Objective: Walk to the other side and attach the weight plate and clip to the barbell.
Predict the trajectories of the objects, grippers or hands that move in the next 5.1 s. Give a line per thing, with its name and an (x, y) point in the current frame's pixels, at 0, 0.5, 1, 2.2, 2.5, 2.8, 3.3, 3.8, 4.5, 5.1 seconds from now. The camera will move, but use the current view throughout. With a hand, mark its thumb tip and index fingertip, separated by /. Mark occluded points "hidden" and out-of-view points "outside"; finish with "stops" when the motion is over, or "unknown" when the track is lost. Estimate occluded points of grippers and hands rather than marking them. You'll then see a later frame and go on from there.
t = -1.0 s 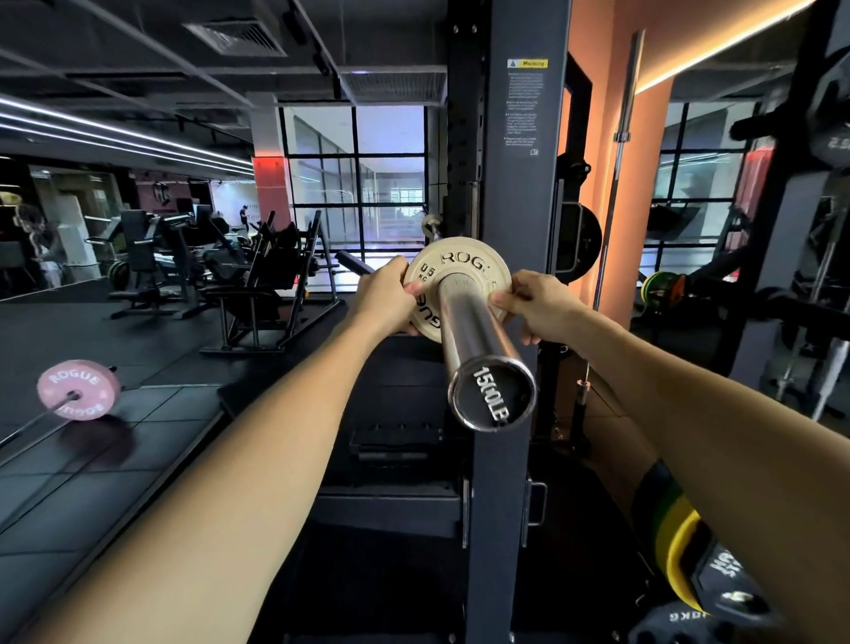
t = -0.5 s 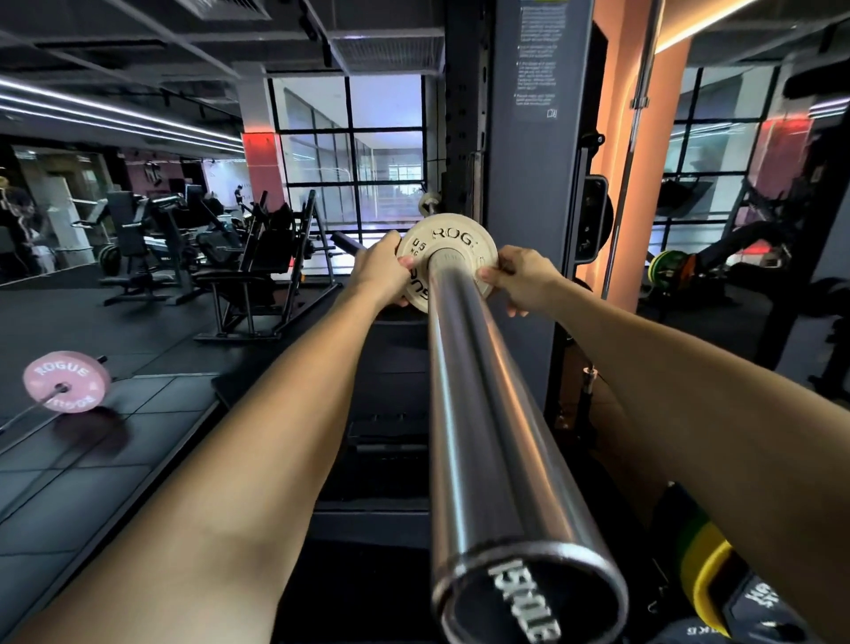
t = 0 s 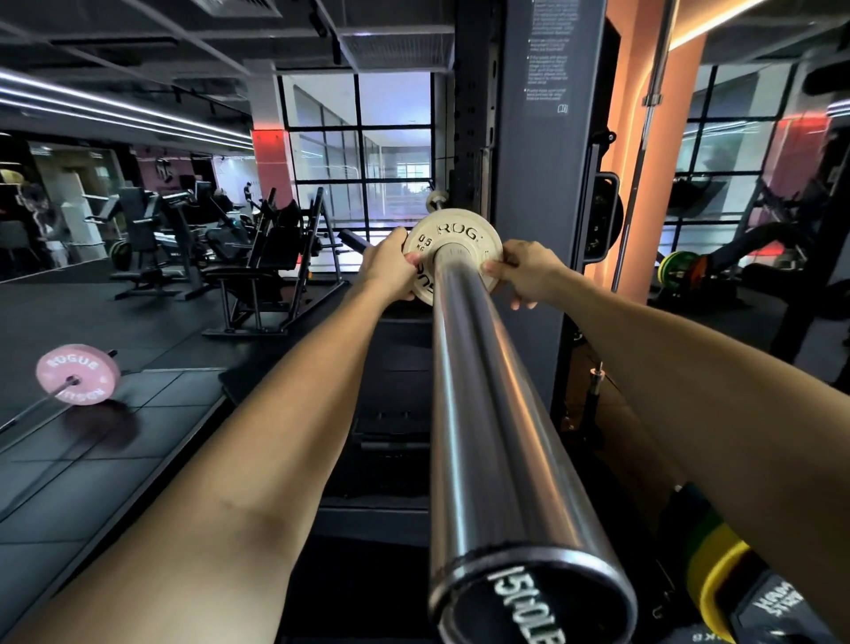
black barbell collar clip: hidden hidden (259, 487) (259, 487) (262, 485) (264, 486) (229, 476) (174, 464) (200, 499) outside
left hand: (413, 251)/(411, 248) (398, 300)/(375, 288) (179, 347)/(167, 312) (227, 442)/(224, 435) (250, 487)/(242, 485) (251, 493)/(243, 491) (210, 477)/(205, 481) (144, 463)/(131, 463) (165, 471)/(118, 498) outside
right hand: (484, 265)/(498, 272) (464, 327)/(475, 316) (262, 388)/(300, 344) (269, 446)/(283, 437) (284, 491)/(291, 485) (287, 486)/(291, 486) (264, 472)/(265, 471) (217, 482)/(229, 483) (267, 538)/(296, 523) outside

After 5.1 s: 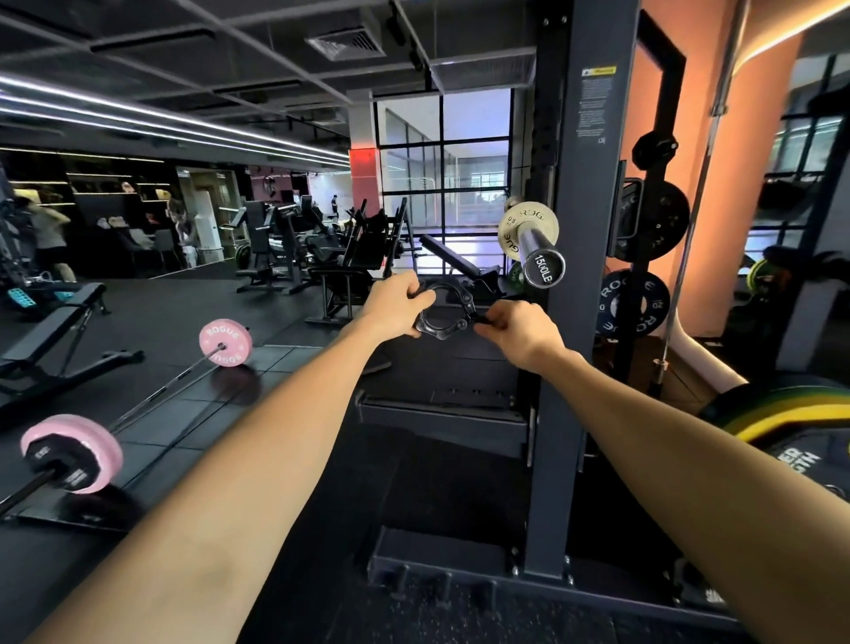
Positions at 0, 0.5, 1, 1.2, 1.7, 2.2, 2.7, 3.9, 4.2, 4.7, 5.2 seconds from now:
black barbell collar clip: (445, 307) (514, 276) (551, 269) (548, 266) (546, 249) (536, 239) (533, 227) stops
left hand: (432, 293)/(413, 298) (504, 254)/(474, 266) (527, 242)/(516, 256) (527, 243)/(519, 254) (520, 238)/(513, 244) (515, 229)/(510, 233) (515, 228)/(514, 227) (512, 224)/(516, 222) (514, 223)/(516, 222) (536, 197)/(543, 205) (550, 211)/(555, 217)
right hand: (477, 323)/(486, 321) (552, 301)/(558, 300) (584, 290)/(596, 293) (576, 283)/(582, 287) (566, 268)/(576, 269) (559, 251)/(556, 258) (552, 239)/(553, 245) (553, 214)/(552, 203) (551, 213)/(541, 203) (553, 235)/(546, 219) (545, 240)/(544, 232)

